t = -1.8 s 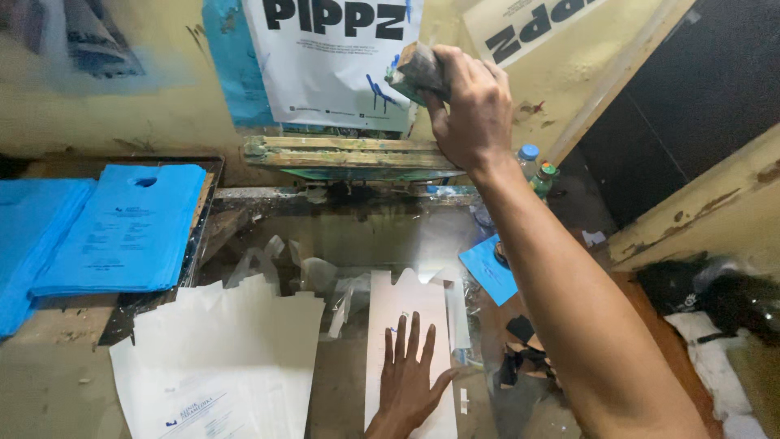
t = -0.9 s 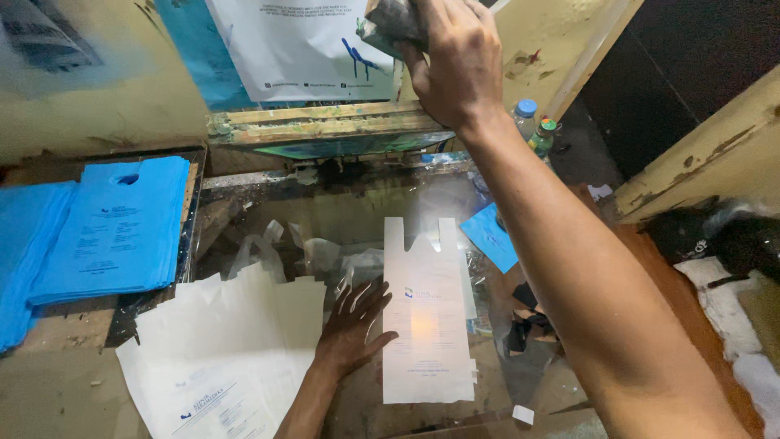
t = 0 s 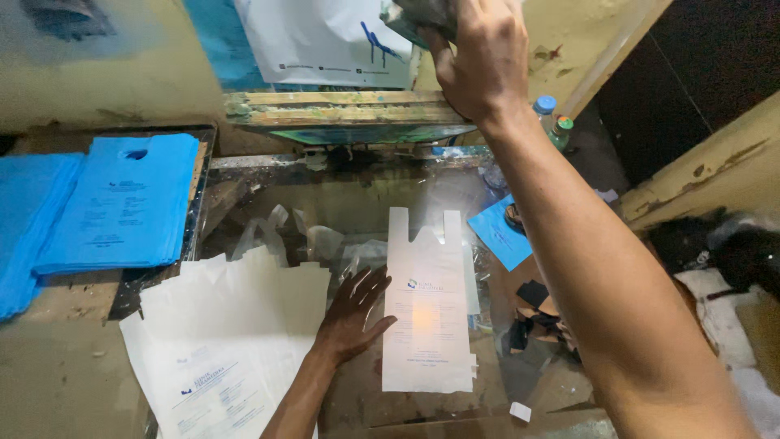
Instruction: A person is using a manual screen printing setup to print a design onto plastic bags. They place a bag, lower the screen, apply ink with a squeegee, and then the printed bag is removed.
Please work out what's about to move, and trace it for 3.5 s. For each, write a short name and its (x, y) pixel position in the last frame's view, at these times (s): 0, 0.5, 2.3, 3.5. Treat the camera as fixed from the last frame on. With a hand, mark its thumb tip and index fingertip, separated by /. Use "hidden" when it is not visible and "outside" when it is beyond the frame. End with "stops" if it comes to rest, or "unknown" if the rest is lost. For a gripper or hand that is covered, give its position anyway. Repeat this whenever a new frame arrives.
ink-stained squeegee: (417, 17) (415, 14) (409, 260) (410, 224)
wooden printing screen with green mesh: (353, 119) (353, 119) (372, 237) (368, 240)
white plastic bag: (427, 305) (423, 304) (422, 347) (422, 347)
left hand: (394, 326)/(390, 285) (397, 329)/(393, 288) (342, 329)/(354, 329) (327, 330)/(347, 342)
right hand: (433, 43)/(451, 12) (430, 52)/(435, 2) (428, 274)/(412, 253) (424, 239)/(412, 217)

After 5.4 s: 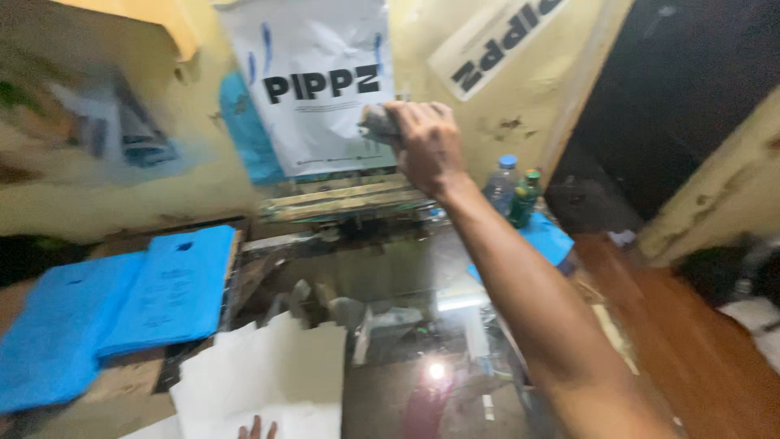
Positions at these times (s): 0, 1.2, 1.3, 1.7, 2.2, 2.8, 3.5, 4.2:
ink-stained squeegee: (379, 124) (371, 114) (371, 115) (371, 111) (371, 113) (407, 242) (405, 293) (405, 236)
wooden printing screen with green mesh: (347, 204) (347, 204) (347, 204) (347, 204) (347, 204) (369, 286) (365, 283) (357, 264)
white plastic bag: (250, 396) (435, 354) (434, 357) (433, 352) (431, 348) (417, 382) stops
left hand: (298, 429)/(286, 404) (405, 382)/(403, 344) (405, 384)/(401, 347) (406, 382)/(401, 343) (405, 378)/(399, 337) (346, 376)/(355, 379) (344, 382)/(352, 386) (315, 357)/(342, 349)
right hand: (395, 149)/(386, 118) (384, 134)/(379, 104) (387, 138)/(380, 107) (388, 135)/(380, 106) (384, 135)/(380, 105) (426, 257)/(416, 234) (429, 311)/(411, 288) (426, 258)/(413, 229)

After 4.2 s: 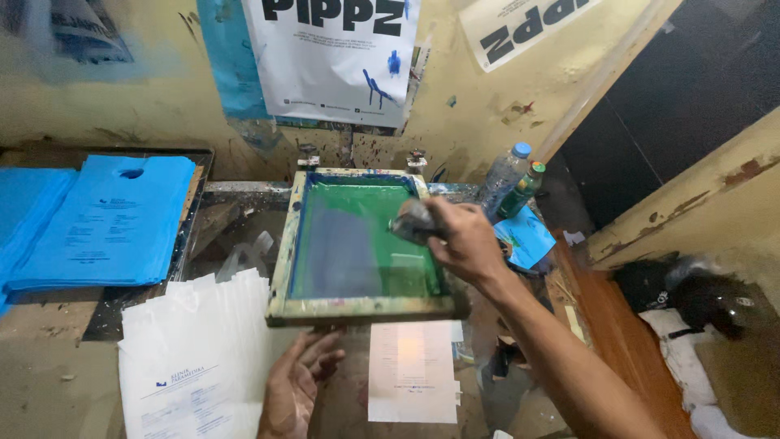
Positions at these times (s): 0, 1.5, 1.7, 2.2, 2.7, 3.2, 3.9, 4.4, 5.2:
ink-stained squeegee: (414, 222) hidden (420, 74) (417, 74) (419, 64) (422, 65) stops
wooden printing screen with green mesh: (363, 248) (374, 158) stops
white plastic bag: (183, 368) (197, 420) (190, 416) (400, 348) (415, 339) (415, 347) (418, 337) stops
left hand: (299, 340)/(328, 333) outside/(222, 414) outside/(229, 410) (447, 392)/(436, 351) (394, 365)/(384, 304) (377, 360)/(373, 335) (382, 345)/(371, 305) (385, 365)/(385, 319) (386, 367)/(386, 322)

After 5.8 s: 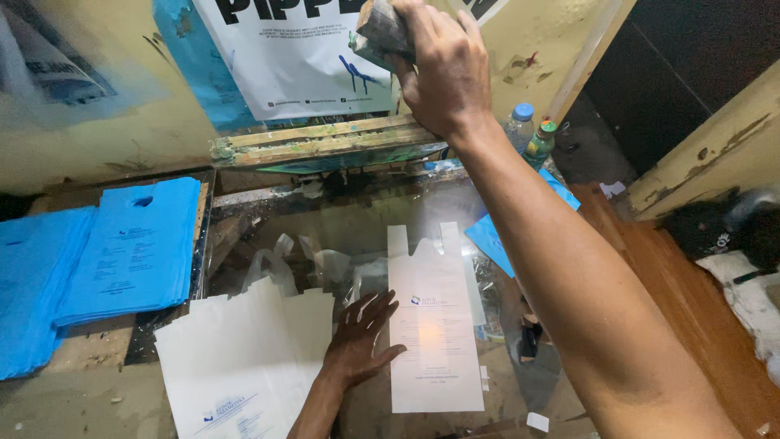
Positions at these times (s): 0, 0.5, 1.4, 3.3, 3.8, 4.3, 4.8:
ink-stained squeegee: (381, 33) (402, 207) (400, 273) hidden (384, 36) (370, 24) (374, 17)
wooden printing screen with green mesh: (331, 146) (346, 244) (343, 264) (337, 135) stops
white plastic bag: (433, 327) (369, 396) (369, 396) (369, 396) (369, 396) hidden hidden
white plastic bag: (223, 372) (223, 372) (223, 372) (230, 432) (221, 405) (364, 332) (428, 332)
left hand: (402, 354)/(396, 308) (324, 330)/(329, 319) (339, 359)/(350, 366) outside/(241, 409) (284, 416)/(249, 372) (395, 349)/(395, 317) (410, 347)/(400, 318)
right hand: (395, 69)/(397, 19) (414, 220)/(416, 194) (413, 293)/(409, 266) unknown

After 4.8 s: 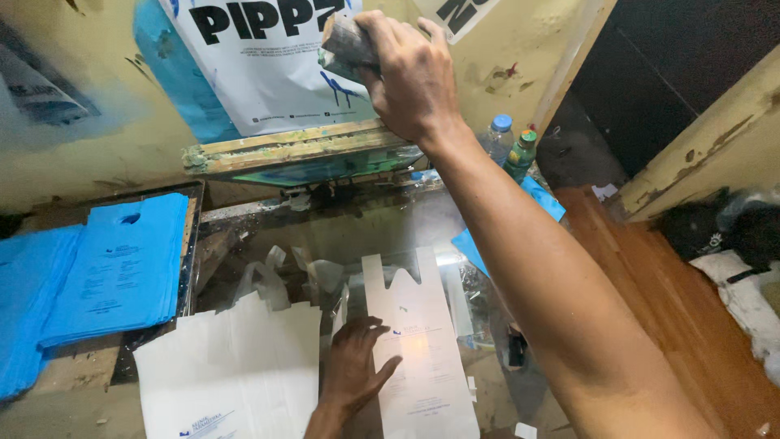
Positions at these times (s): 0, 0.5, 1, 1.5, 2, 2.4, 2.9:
ink-stained squeegee: (346, 45) (347, 52) (350, 60) (351, 59) (388, 228) (385, 227) (390, 280)
wooden printing screen with green mesh: (311, 156) (311, 156) (311, 156) (311, 156) (314, 270) (348, 271) (335, 276)
white plastic bag: (417, 351) (420, 341) (419, 337) (419, 337) (388, 391) stops
left hand: (401, 366)/(390, 336) (393, 368)/(385, 327) (392, 364)/(386, 324) (391, 363)/(384, 322) (304, 348)/(328, 340) (336, 370)/(346, 371) (330, 373)/(345, 379)
right hand: (366, 83)/(360, 38) (364, 82)/(367, 44) (365, 77)/(383, 54) (366, 77)/(385, 52) (401, 238)/(405, 209) (409, 238)/(389, 224) (406, 298)/(396, 274)

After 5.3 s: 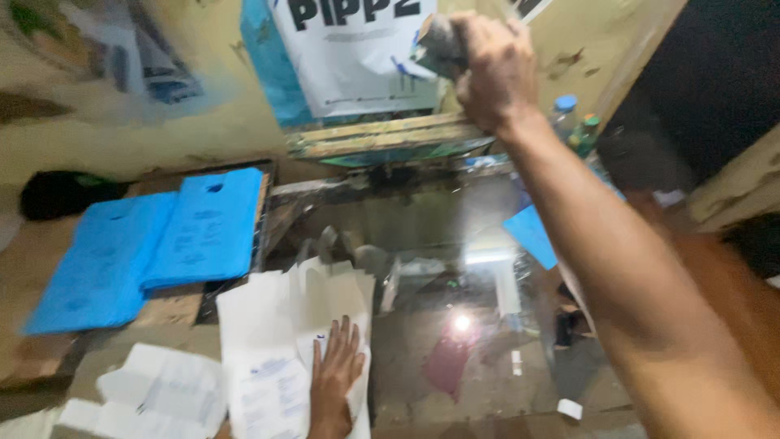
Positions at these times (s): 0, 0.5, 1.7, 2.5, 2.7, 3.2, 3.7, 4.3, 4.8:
ink-stained squeegee: (440, 46) (435, 31) (442, 16) (441, 24) (441, 22) (455, 154) (438, 184) (448, 277) (450, 271)
wooden printing screen with green mesh: (390, 140) (390, 140) (390, 140) (390, 140) (390, 140) (414, 238) (418, 245) (414, 237) (411, 236)
white plastic bag: (335, 341) (463, 314) (471, 300) (472, 299) (472, 295) (460, 337) stops
left hand: (366, 359)/(362, 328) (485, 315)/(473, 291) (440, 321)/(438, 287) (443, 325)/(442, 286) (439, 311)/(433, 271) (388, 313)/(403, 308) (392, 326)/(397, 323) (393, 331)/(398, 332) (389, 324)/(401, 334)
right hand: (477, 73)/(459, 31) (449, 59)/(449, 19) (454, 49)/(455, 7) (457, 49)/(468, 19) (459, 50)/(465, 16) (466, 174)/(466, 148) (452, 198)/(445, 179) (459, 289)/(453, 267) (446, 291)/(459, 266)

